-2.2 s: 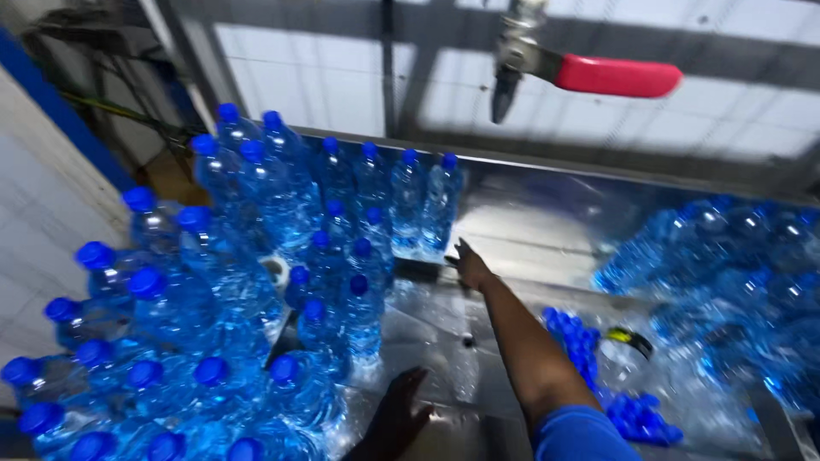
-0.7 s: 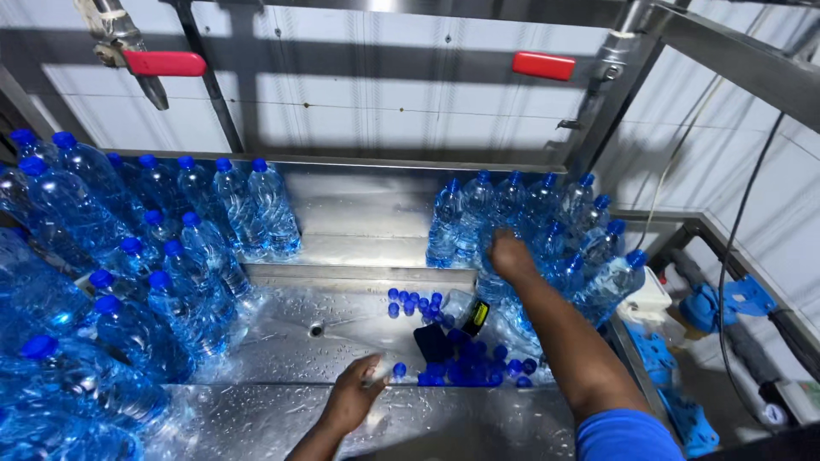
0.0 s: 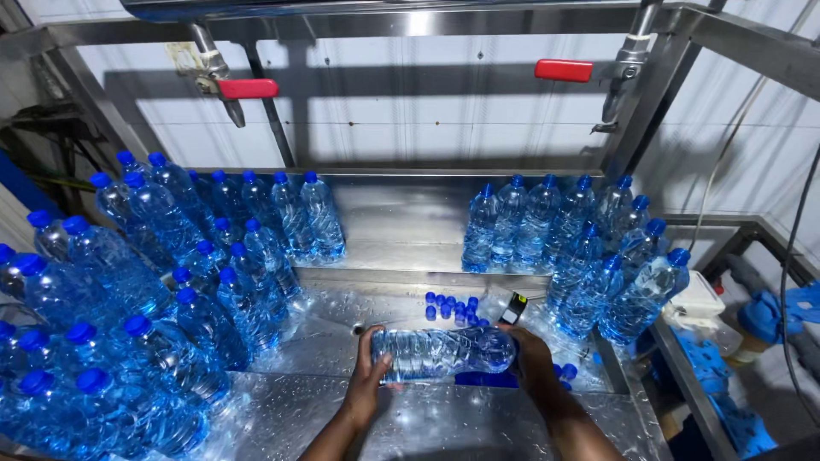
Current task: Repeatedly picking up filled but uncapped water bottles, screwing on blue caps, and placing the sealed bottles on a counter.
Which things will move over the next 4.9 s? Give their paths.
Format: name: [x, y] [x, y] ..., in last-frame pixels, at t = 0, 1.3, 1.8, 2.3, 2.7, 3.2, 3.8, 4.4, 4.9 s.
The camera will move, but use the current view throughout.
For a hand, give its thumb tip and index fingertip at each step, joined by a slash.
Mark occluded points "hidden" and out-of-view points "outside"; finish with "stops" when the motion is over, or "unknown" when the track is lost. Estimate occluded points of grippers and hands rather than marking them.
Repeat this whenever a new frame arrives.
filled water bottle with blue cap: [442, 353] [418, 338] [398, 362] [371, 335] [311, 276] [301, 262] stops
filled water bottle with blue cap: [480, 230] [480, 230] [480, 230] [480, 230] [480, 230] [480, 230] [480, 230] [475, 237] [421, 327]
left hand: [379, 347]/[372, 324] [345, 335]/[347, 328] [333, 346]/[350, 363] [328, 409]/[352, 408] [347, 372]/[325, 337] [350, 359]/[331, 330] [420, 353]/[404, 327] [368, 362]/[351, 347] [354, 319]/[382, 328]
right hand: [508, 336]/[495, 320] [501, 292]/[479, 297] [461, 348]/[480, 326] [407, 268]/[425, 303] [309, 261]/[312, 260] [320, 268]/[334, 237] [479, 373]/[464, 342] [477, 199]/[486, 201] [482, 291]/[476, 296]

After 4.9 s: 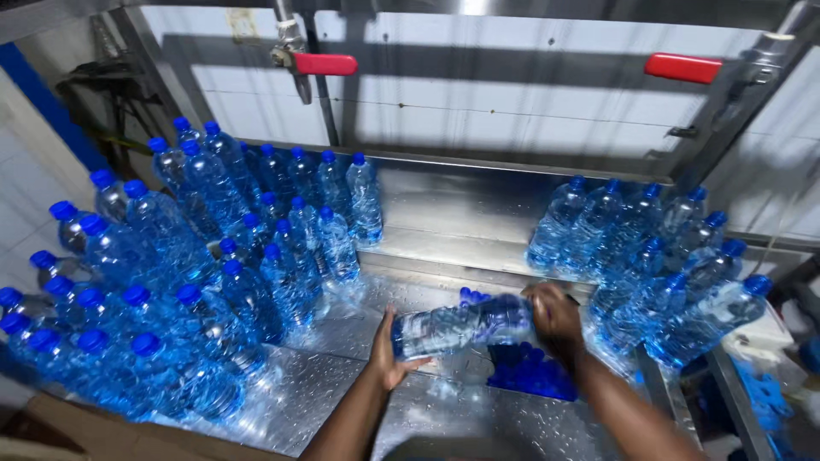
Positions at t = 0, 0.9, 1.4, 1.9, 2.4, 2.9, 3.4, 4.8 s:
filled water bottle with blue cap: [461, 327] [412, 326] [396, 318] [328, 271] stops
filled water bottle with blue cap: [556, 224] [556, 224] [556, 224] [556, 224] [556, 224] [551, 227] [560, 242] [423, 359]
left hand: [391, 309]/[416, 319] [353, 317]/[363, 323] [368, 385]/[369, 375] [386, 317]/[395, 302] [379, 311]/[358, 300] [410, 333]/[399, 319] [407, 344]/[396, 336] [356, 337]/[355, 338]
right hand: [529, 296]/[521, 300] [494, 316]/[504, 310] [461, 302]/[444, 269] [351, 258]/[355, 245] [470, 315]/[473, 311] [581, 179]/[593, 174] [560, 211]/[572, 205] [498, 338]/[500, 321]

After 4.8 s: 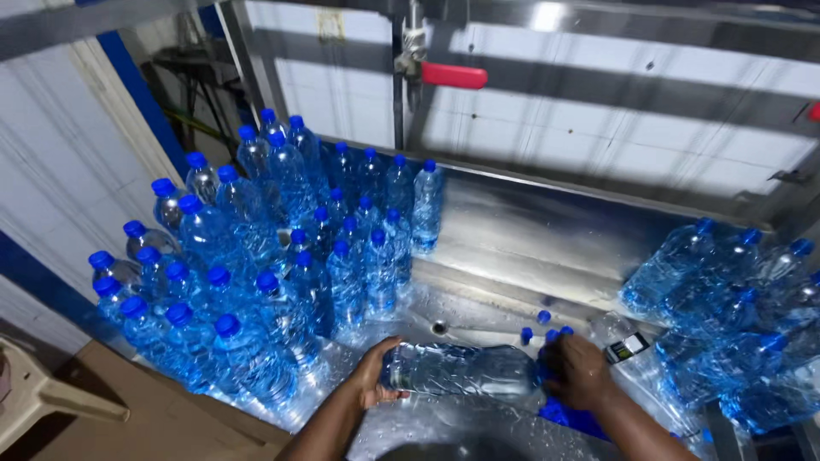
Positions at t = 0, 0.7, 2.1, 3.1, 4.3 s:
filled water bottle with blue cap: [464, 370] [394, 310] [377, 306] stops
filled water bottle with blue cap: hidden hidden [694, 382] [695, 385] [447, 359]
left hand: [399, 338]/[395, 338] [396, 370]/[374, 346] [470, 364]/[464, 344] [526, 375]/[515, 374] [368, 340]/[379, 341]
right hand: [541, 361]/[545, 343] [439, 264]/[439, 274] [706, 338]/[718, 327] [717, 374]/[709, 354] [525, 320]/[519, 330]

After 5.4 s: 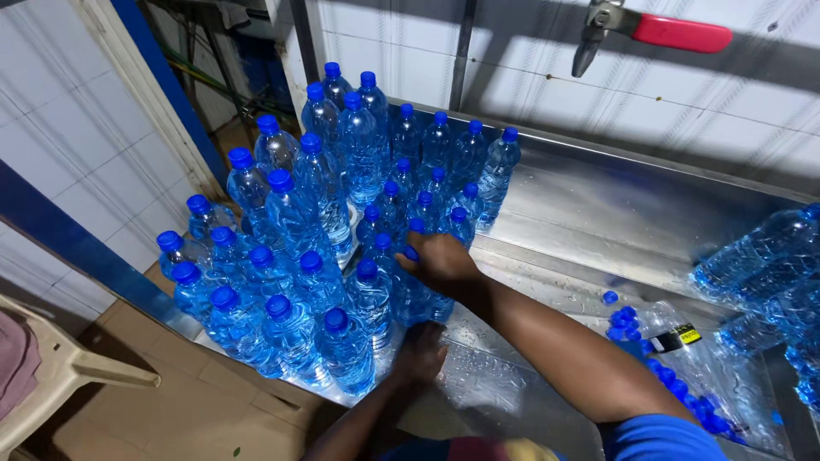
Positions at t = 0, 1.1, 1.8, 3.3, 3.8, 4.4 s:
filled water bottle with blue cap: outside outside outside [513, 373] [503, 355] [478, 344]
left hand: [447, 346]/[442, 326] [469, 346]/[469, 347] [600, 360]/[597, 354] [461, 347]/[454, 346] [451, 335]/[447, 335] [448, 407]/[455, 397]
right hand: [398, 257]/[413, 252] [559, 355]/[559, 347] outside [618, 375]/[622, 368] [576, 370]/[586, 346] [537, 282]/[523, 291]

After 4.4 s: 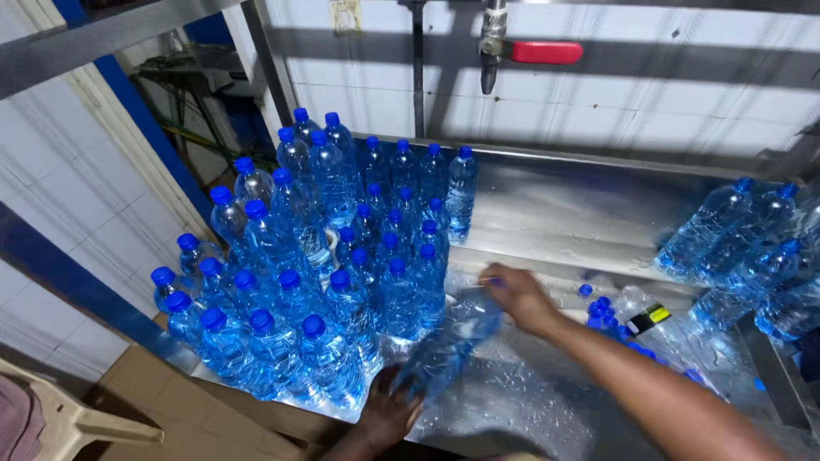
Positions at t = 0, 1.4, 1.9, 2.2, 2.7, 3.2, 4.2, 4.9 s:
filled water bottle with blue cap: [743, 284] [743, 284] [717, 288] [712, 295] [617, 332] [535, 362] [419, 376] [360, 385]
left hand: [429, 409]/[431, 396] [540, 378]/[542, 366] [561, 382]/[561, 367] [561, 380]/[562, 364] [533, 319]/[559, 324] [477, 351]/[482, 356] [420, 431]/[386, 416] [397, 411]/[344, 404]
right hand: [487, 275]/[478, 286] [593, 356]/[587, 355] [736, 229]/[744, 231] [729, 248]/[736, 256] [709, 307]/[697, 296] [612, 335]/[600, 332] [457, 311]/[453, 327] [532, 315]/[529, 311]

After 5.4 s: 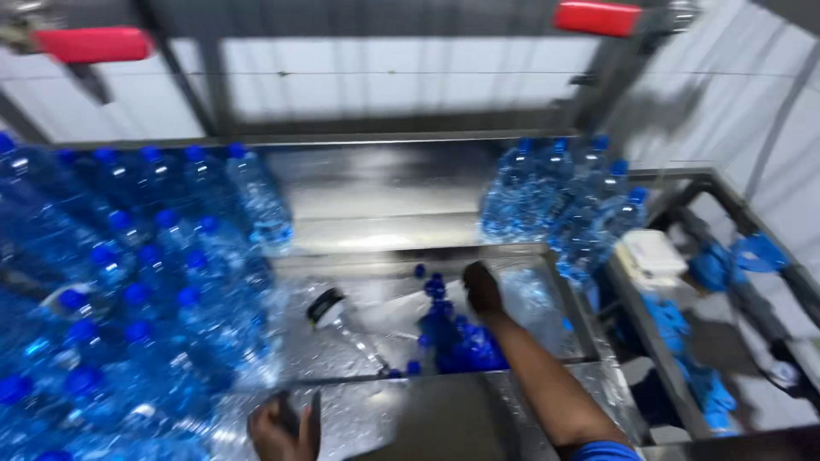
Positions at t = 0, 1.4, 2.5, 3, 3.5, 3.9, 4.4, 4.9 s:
filled water bottle with blue cap: [600, 237] [472, 290] [410, 350] [380, 316] [340, 241] [322, 184] [308, 179] [308, 179]
empty clear bottle with black and yellow label: [327, 307] [327, 307] [327, 307] [327, 307] [327, 307] [327, 307] [351, 296] [421, 270]
left hand: [304, 384]/[260, 382] [383, 290]/[370, 292] [340, 354]/[366, 367] [306, 331]/[347, 342] [344, 318]/[299, 289] [342, 332]/[315, 303] [365, 331]/[332, 299] [434, 317]/[418, 282]
right hand: [471, 285]/[461, 270] [531, 253]/[521, 242] [481, 318]/[469, 305] [459, 246]/[461, 265] [362, 168]/[372, 185] [321, 152]/[327, 142] [429, 248]/[425, 251] [534, 223]/[524, 222]

